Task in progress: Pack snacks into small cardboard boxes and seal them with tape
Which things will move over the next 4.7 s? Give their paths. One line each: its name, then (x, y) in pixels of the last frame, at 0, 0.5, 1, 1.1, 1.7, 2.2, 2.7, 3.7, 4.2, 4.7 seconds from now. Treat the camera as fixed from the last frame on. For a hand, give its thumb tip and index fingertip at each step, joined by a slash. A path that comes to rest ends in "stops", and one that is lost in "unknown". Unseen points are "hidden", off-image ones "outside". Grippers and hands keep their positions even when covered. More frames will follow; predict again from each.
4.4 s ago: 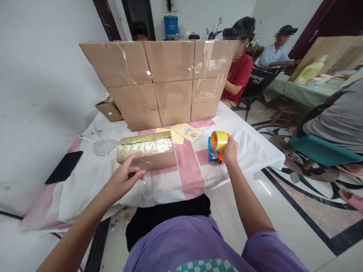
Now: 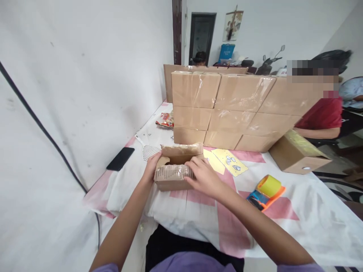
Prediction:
small cardboard box with printed flaps: (178, 168) (179, 165) (182, 166) (181, 169) (191, 174) (192, 176) (192, 177) (188, 169) (189, 166) (186, 168)
yellow snack box: hidden (182, 166) (181, 159) (180, 154) (193, 143) (193, 146) (188, 151) (181, 167) (188, 165) (188, 165)
left hand: (164, 150)/(167, 153) (164, 148)/(167, 152) (163, 148)/(166, 153) (163, 147)/(165, 153) (165, 146)/(164, 140) (182, 167)/(183, 163) (177, 160)/(171, 142) (174, 166)/(174, 159) (173, 166)/(175, 162) (160, 165)/(164, 160)
right hand: (187, 176)/(186, 169) (190, 165)/(187, 164) (191, 165)/(190, 160) (195, 161)/(191, 153) (208, 149)/(203, 140) (209, 154)/(205, 141) (208, 160)/(202, 142) (192, 170)/(186, 164) (206, 165)/(205, 166) (219, 159)/(210, 152)

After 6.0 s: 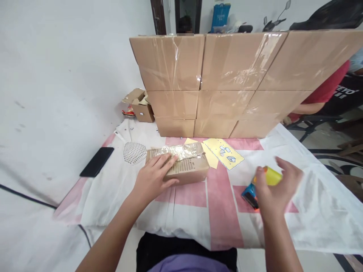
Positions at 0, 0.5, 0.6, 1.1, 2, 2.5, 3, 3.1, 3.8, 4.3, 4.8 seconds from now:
orange and blue tape dispenser with yellow tape roll: (262, 186) (261, 187) (260, 187) (238, 187) (240, 203) (265, 196) (239, 194) stops
small cardboard box with printed flaps: (178, 164) (178, 166) (180, 169) (176, 166) (176, 166) (176, 166) (176, 166) (176, 166) (175, 163) (177, 161) (170, 163)
left hand: (177, 178)/(177, 158) (176, 175)/(177, 157) (175, 176)/(178, 158) (230, 197)/(229, 188) (226, 227)/(223, 231) (169, 188)/(174, 184) (172, 186)/(177, 177) (177, 188)/(180, 175) (176, 177)/(180, 170) (174, 176)/(182, 171) (156, 179)/(162, 175)
right hand: (254, 169)/(268, 160) (270, 183)/(264, 183) (261, 183)/(257, 183) (238, 187)/(230, 190) (261, 189)/(245, 204) (282, 191)/(271, 202) (218, 175)/(215, 166) (185, 181)/(181, 178) (181, 147)/(183, 141) (230, 152)/(226, 150) (208, 162)/(208, 161)

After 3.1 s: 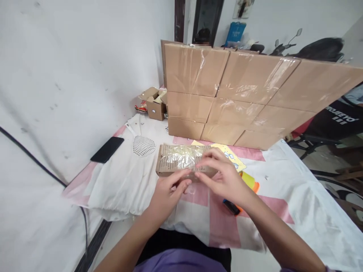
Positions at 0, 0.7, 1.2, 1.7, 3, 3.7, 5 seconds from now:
small cardboard box with printed flaps: (185, 161) (186, 160) (187, 158) (179, 159) (278, 159) (310, 156) hidden
red and clear bag of rice crackers: (141, 108) (141, 108) (141, 108) (141, 108) (141, 108) (141, 108) (134, 97)
left hand: (189, 180)/(192, 169) (187, 171)/(191, 165) (184, 171)/(192, 167) (167, 172)/(173, 168) unknown
right hand: (199, 173)/(196, 171) (191, 146)/(194, 141) (234, 159)/(230, 157) (216, 163)/(215, 163) (284, 199)/(299, 177) (312, 173)/(321, 174) (149, 116)/(157, 109)

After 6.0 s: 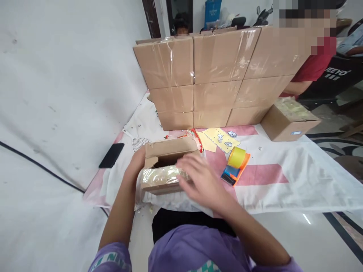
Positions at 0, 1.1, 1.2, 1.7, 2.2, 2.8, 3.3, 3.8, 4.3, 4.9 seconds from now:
orange and blue tape dispenser with yellow tape roll: (235, 165) (235, 165) (235, 165) (235, 165) (235, 165) (235, 165) (235, 165) (235, 165) (235, 165) (227, 156)
small cardboard box with tape-covered flaps: (169, 165) (182, 167) (183, 168) (183, 171) (179, 182) (183, 181) (188, 177) (190, 176) (189, 166) (186, 163)
red and clear bag of rice crackers: (193, 136) (193, 136) (193, 136) (186, 121) (176, 129) (175, 153) (184, 165) (190, 168) hidden hidden
left hand: (151, 150)/(151, 148) (169, 211)/(169, 186) (169, 210)/(172, 176) (173, 194)/(169, 171) (158, 177)/(151, 175) (152, 162)/(146, 155) (162, 170)/(156, 149) (162, 203)/(160, 153) (167, 169)/(166, 155) (185, 176)/(187, 160)
right hand: (177, 178)/(173, 172) (219, 140)/(216, 141) (204, 133)/(205, 131) (197, 118)/(199, 110) (202, 129)/(206, 116) (206, 157)/(190, 158) (201, 169)/(190, 175) (214, 153)/(211, 145) (214, 165)/(205, 165) (214, 154)/(216, 156)

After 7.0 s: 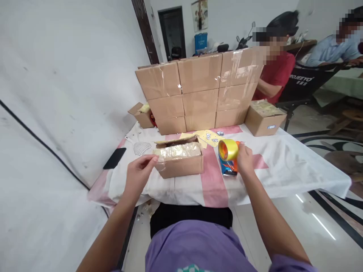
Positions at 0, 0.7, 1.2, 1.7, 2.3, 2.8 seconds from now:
orange and blue tape dispenser with yellow tape roll: (230, 156) (225, 153) (222, 151) stops
small cardboard box with tape-covered flaps: (179, 157) (180, 157) (180, 158) (177, 156) (280, 129) hidden
left hand: (156, 159)/(157, 160) (169, 153)/(162, 145) (176, 163)/(174, 148) (173, 167)/(173, 157) (208, 133)/(192, 107) (150, 138)/(142, 132)
right hand: (240, 141)/(236, 154) (186, 138)/(186, 142) (175, 145)/(172, 145) (200, 172)/(197, 142) (272, 156)/(322, 137) unknown

